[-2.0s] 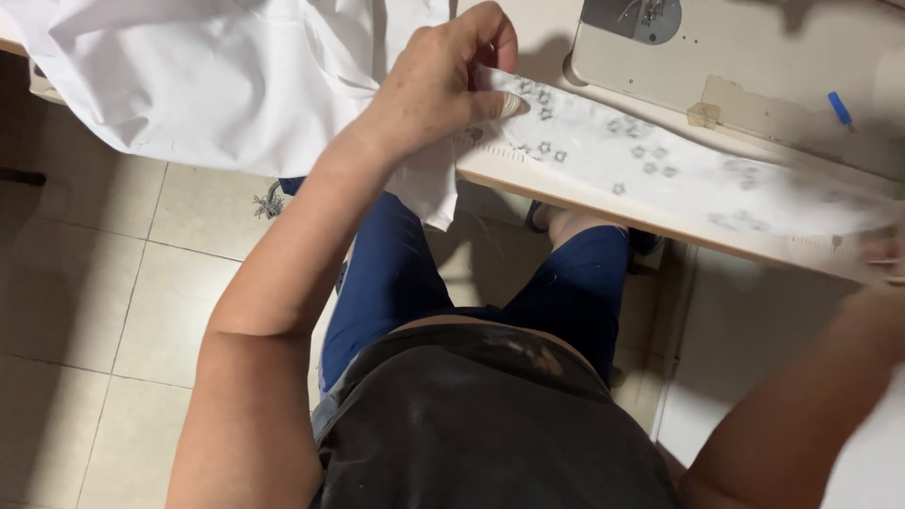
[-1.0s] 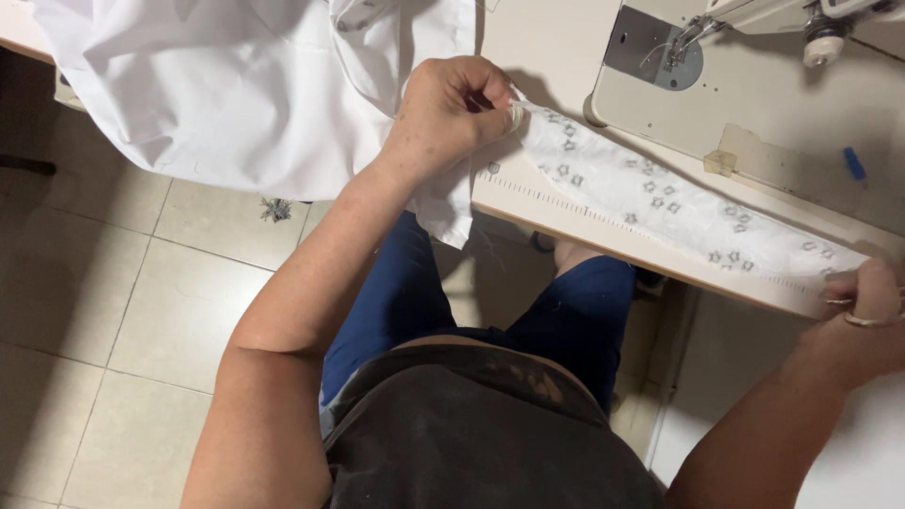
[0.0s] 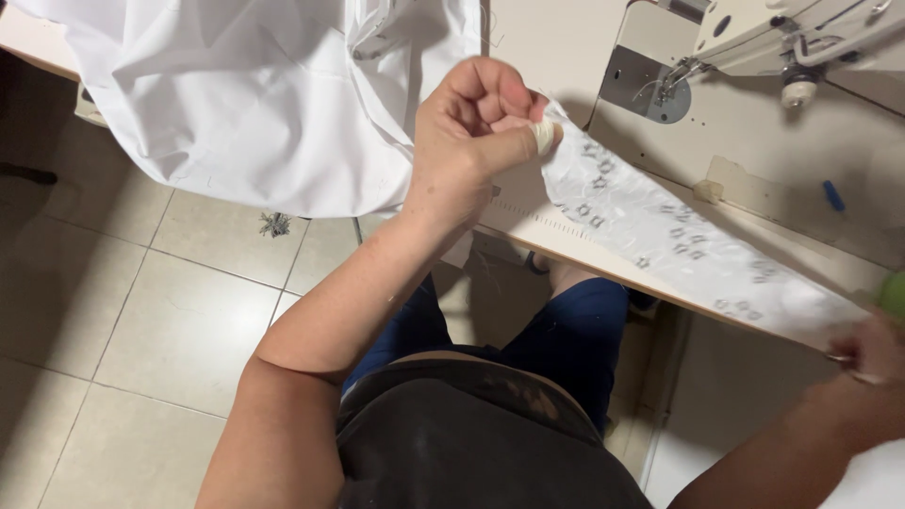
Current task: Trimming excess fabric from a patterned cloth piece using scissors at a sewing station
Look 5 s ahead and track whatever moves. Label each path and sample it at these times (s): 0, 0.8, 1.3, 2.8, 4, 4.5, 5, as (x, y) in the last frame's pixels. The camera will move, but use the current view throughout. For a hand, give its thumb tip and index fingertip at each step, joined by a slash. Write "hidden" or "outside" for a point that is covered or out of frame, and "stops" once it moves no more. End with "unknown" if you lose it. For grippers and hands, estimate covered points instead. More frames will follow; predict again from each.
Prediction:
white star-patterned cloth piece: (693, 243) (641, 216) (678, 252) (690, 267) (638, 212) (641, 213) (645, 218)
metal scissors: (851, 363) (821, 255) (806, 224) (708, 282) (834, 269) outside outside
left hand: (554, 133)/(522, 108) (631, 228)/(654, 163) (643, 251)/(691, 188) (659, 246)/(753, 141) (510, 91)/(519, 39) (618, 261)/(654, 184) (618, 279)/(660, 195)
right hand: (867, 320)/(863, 339) (687, 251)/(742, 249) (676, 241)/(756, 215) (665, 335)/(735, 287) (807, 337)/(837, 294) outside outside

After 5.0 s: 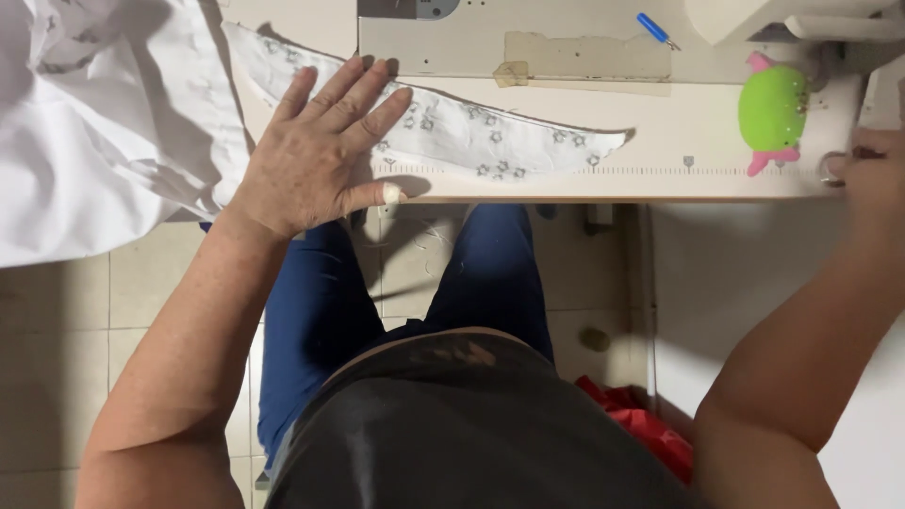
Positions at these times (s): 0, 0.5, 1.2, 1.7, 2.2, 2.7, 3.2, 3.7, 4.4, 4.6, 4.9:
white star-patterned cloth piece: (421, 124) (419, 120) (416, 118) (417, 120) (425, 124) (401, 109) (402, 107) (418, 131) (470, 154) (473, 119) (459, 104)
metal scissors: (840, 158) (812, 128) stops
left hand: (403, 199)/(408, 93) (380, 211)/(412, 118) (373, 189)/(387, 89) (384, 191)/(392, 92) (384, 197)/(392, 93) (377, 180)/(355, 55) (406, 199)/(362, 62) (399, 220)/(381, 75) (376, 130)/(367, 136) (365, 76)/(347, 80) (404, 116)/(393, 55)
right hand: (840, 151)/(847, 153) (551, 131)/(551, 127) (503, 99)/(516, 102) (518, 113)/(527, 102) (606, 87)/(609, 99) (397, 204)/(396, 124) (363, 205)/(400, 99) (520, 183)/(580, 98) (568, 156)/(578, 137) (573, 138)/(589, 109) (504, 138)/(522, 90)

